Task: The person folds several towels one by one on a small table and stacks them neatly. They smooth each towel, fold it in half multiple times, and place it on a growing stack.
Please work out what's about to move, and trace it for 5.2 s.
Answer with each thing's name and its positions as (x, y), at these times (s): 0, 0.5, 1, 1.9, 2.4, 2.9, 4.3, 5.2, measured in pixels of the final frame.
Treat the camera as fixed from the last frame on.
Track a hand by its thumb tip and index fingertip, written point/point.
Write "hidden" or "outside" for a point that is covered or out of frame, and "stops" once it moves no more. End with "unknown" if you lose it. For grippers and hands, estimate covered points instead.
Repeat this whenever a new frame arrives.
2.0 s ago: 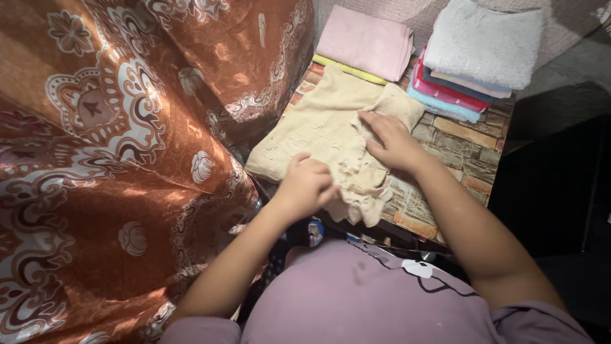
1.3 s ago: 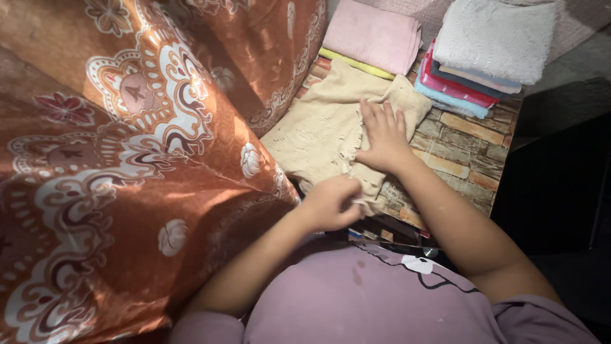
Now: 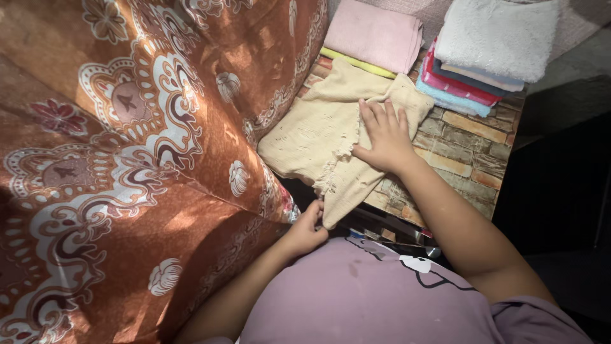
beige towel: (336, 136) (349, 134) (358, 136) (364, 151) (365, 146) (378, 142) (379, 148) (398, 150)
left hand: (329, 228)/(334, 210) (364, 204)/(362, 196) (374, 201)/(380, 183) (389, 143)/(389, 105) (385, 131)/(388, 99) (368, 218)/(395, 185) (320, 173)/(320, 145) (348, 138)/(353, 129)
right hand: (354, 150)/(363, 100) (416, 112)/(424, 99) (435, 122)/(446, 102) (386, 135)/(393, 105) (397, 231)/(367, 183) (421, 196)/(414, 183) (428, 152)/(452, 111) (473, 137)/(447, 137)

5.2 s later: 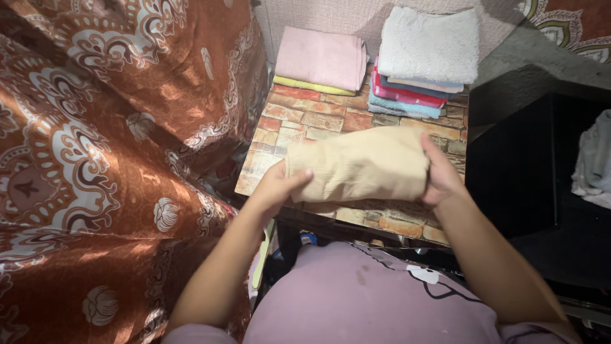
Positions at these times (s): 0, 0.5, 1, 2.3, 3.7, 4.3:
beige towel: (358, 165) (384, 90) (365, 154) (361, 154) (344, 150) (325, 109)
left hand: (305, 166)/(311, 155) (316, 111)/(320, 91) (311, 162)/(317, 152) (350, 138)/(365, 131) (333, 155)/(314, 126) (284, 91)/(295, 85)
right hand: (423, 139)/(402, 142) (442, 123)/(446, 101) (419, 172)/(414, 157) (383, 177)/(368, 133) (338, 184)/(341, 146) (349, 77)/(342, 74)

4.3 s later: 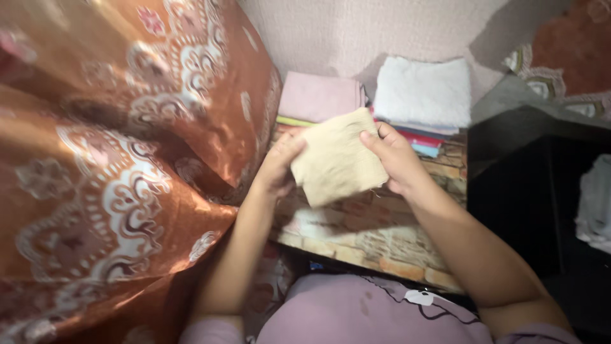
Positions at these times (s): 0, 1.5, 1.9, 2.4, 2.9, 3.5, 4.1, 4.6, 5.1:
beige towel: (339, 158) (327, 63) (337, 81) stops
pale mint-blue towel: outside outside outside outside (584, 198) (458, 225) (353, 192) (354, 184) (353, 182)
left hand: (301, 142)/(312, 134) (313, 61)/(306, 39) (313, 146)/(320, 131) (450, 211)/(460, 203) outside (480, 227)/(477, 211) (332, 177)/(325, 181) (318, 211)/(314, 214) (326, 285)/(322, 280)
right hand: (365, 132)/(358, 127) (320, 74)/(325, 44) (325, 150)/(323, 134) (535, 201)/(551, 184) outside (546, 209)/(545, 178) (378, 184)/(384, 175) (344, 201)/(351, 167) (347, 197)/(353, 166)

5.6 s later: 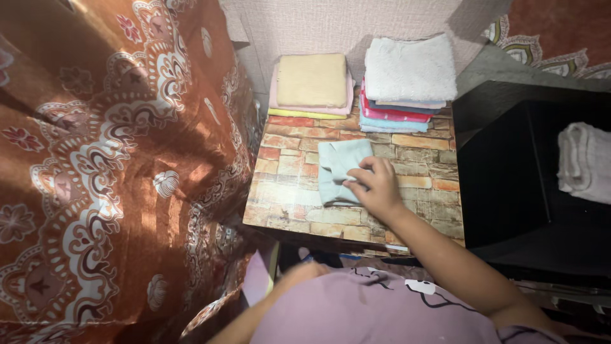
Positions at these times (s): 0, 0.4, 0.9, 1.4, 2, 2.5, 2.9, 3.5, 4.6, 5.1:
pale mint-blue towel: (342, 172) (340, 177) (343, 179) (352, 182) (351, 186) (347, 178) (351, 181) (362, 209) (357, 179) (367, 194)
left hand: (328, 276)/(321, 270) (327, 211)/(327, 198) (310, 164)/(318, 158) (320, 163)/(330, 160) (325, 173)/(324, 171) (340, 182)/(335, 169) (322, 165)/(341, 160) (312, 201)/(323, 184) (282, 187)/(269, 183) (348, 186)/(353, 173)
right hand: (348, 184)/(353, 174) (376, 174)/(366, 172) (387, 184)/(385, 189) (384, 171)/(385, 167) (387, 171)/(389, 159) (366, 179)/(369, 165) (379, 189)/(380, 151) (410, 221)/(389, 198) (355, 218)/(354, 201) (396, 154)/(346, 159)

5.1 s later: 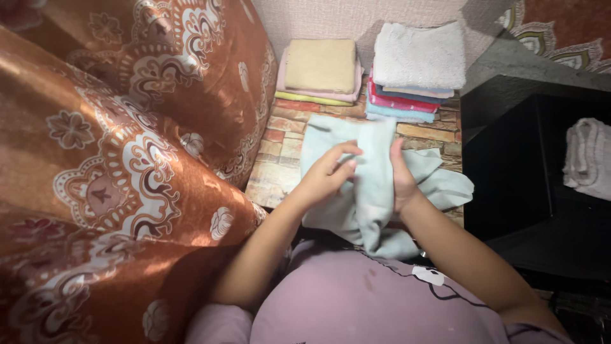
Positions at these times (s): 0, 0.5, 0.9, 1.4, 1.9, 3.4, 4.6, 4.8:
pale mint-blue towel: (370, 182) (376, 180) (366, 171) (363, 194) (356, 203) (370, 181) (369, 200) (366, 201)
left hand: (354, 164)/(360, 152) (339, 168)/(325, 169) (328, 158)/(327, 146) (348, 173)/(349, 153) (356, 182)/(339, 176) (360, 171)/(351, 149) (365, 172)/(366, 168) (363, 168)/(361, 167)
right hand: (403, 138)/(354, 141) (418, 151)/(390, 153) (402, 176)/(400, 146) (386, 191)/(389, 156) (362, 213)/(365, 180) (374, 220)/(363, 197) (394, 158)/(389, 158) (402, 179)/(398, 181)

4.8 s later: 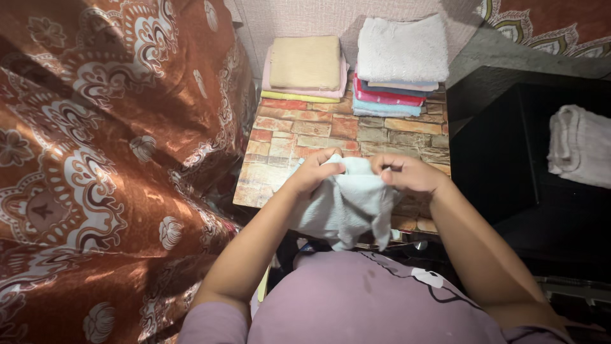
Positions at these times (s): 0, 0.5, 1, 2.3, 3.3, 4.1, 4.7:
pale mint-blue towel: (347, 201) (347, 198) (349, 205) (348, 207) (356, 198) (355, 240) (362, 183)
left hand: (342, 168)/(340, 166) (339, 176)/(337, 165) (346, 173)/(339, 160) (355, 181)/(356, 174) (342, 163)/(345, 157) (344, 204)/(345, 208) (308, 131)/(310, 124)
right hand: (381, 176)/(378, 178) (387, 163)/(387, 166) (377, 188)/(378, 183) (385, 192)/(385, 188) (410, 153)/(406, 151) (373, 249)/(370, 249) (408, 151)/(413, 126)

